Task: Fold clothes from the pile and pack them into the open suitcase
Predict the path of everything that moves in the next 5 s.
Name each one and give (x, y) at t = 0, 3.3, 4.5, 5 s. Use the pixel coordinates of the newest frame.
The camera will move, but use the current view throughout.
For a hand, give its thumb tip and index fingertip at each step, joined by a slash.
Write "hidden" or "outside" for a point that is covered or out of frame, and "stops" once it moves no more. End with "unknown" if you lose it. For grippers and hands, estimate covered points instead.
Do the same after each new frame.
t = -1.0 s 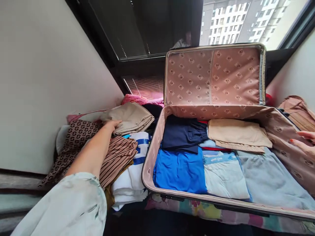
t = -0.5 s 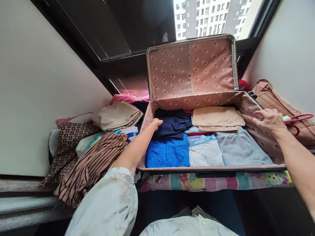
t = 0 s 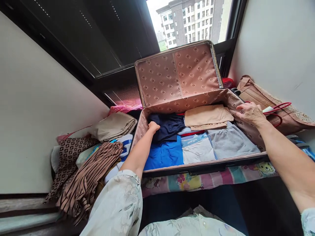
tan folded shorts: (208, 117) (167, 123) hidden (100, 128)
navy folded shorts: (167, 127) (161, 141) hidden (106, 138)
left hand: (164, 123)/(159, 123) (142, 117)/(156, 119) unknown
right hand: (236, 111)/(237, 110) (162, 142)/(155, 129) (195, 131)/(191, 128) (195, 134)/(192, 132)

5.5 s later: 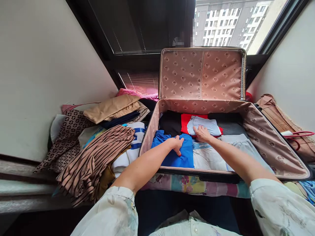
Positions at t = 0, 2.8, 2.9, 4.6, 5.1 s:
light blue and red garment: (202, 125) hidden outside stops
left hand: (182, 158)/(183, 140) (182, 154)/(183, 140) (182, 154)/(183, 140) (183, 150)/(181, 142) (181, 150)/(180, 142)

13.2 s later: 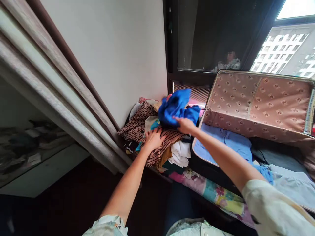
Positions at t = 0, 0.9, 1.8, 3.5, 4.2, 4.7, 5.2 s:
royal blue shorts: (177, 109) (171, 121) stops
black folded garment: (170, 125) (163, 133) (163, 133) (163, 133) hidden hidden hidden
periwinkle folded pants: (217, 155) (217, 155) (227, 166) (211, 156) (209, 150) (194, 137) (176, 120)
left hand: (164, 134)/(161, 132) (204, 150)/(207, 146) (228, 162)/(223, 155) (214, 166)/(214, 162) (211, 147)/(212, 147) unknown
right hand: (177, 125)/(174, 111) (266, 169)/(258, 163) (242, 165)/(242, 161) (243, 167)/(240, 164) (253, 161)/(248, 158) (256, 163)/(252, 161) (256, 164)/(252, 163)

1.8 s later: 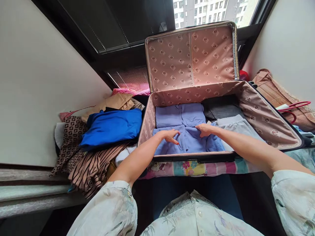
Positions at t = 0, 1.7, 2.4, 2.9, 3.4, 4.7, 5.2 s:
periwinkle folded pants: (187, 141) (174, 137) (169, 134) (143, 132) (103, 129) stops
small periwinkle folded garment: (169, 116) (169, 116) (169, 116) (169, 116) (169, 116) hidden (192, 112)
left hand: (183, 140)/(179, 134) (175, 148)/(176, 143) (164, 133)/(166, 132) unknown
right hand: (198, 133)/(197, 130) (196, 136)/(195, 134) (203, 126)/(201, 124) (206, 126)/(204, 126) (206, 128)/(204, 128) (205, 123)/(201, 119) (207, 121)/(204, 117)

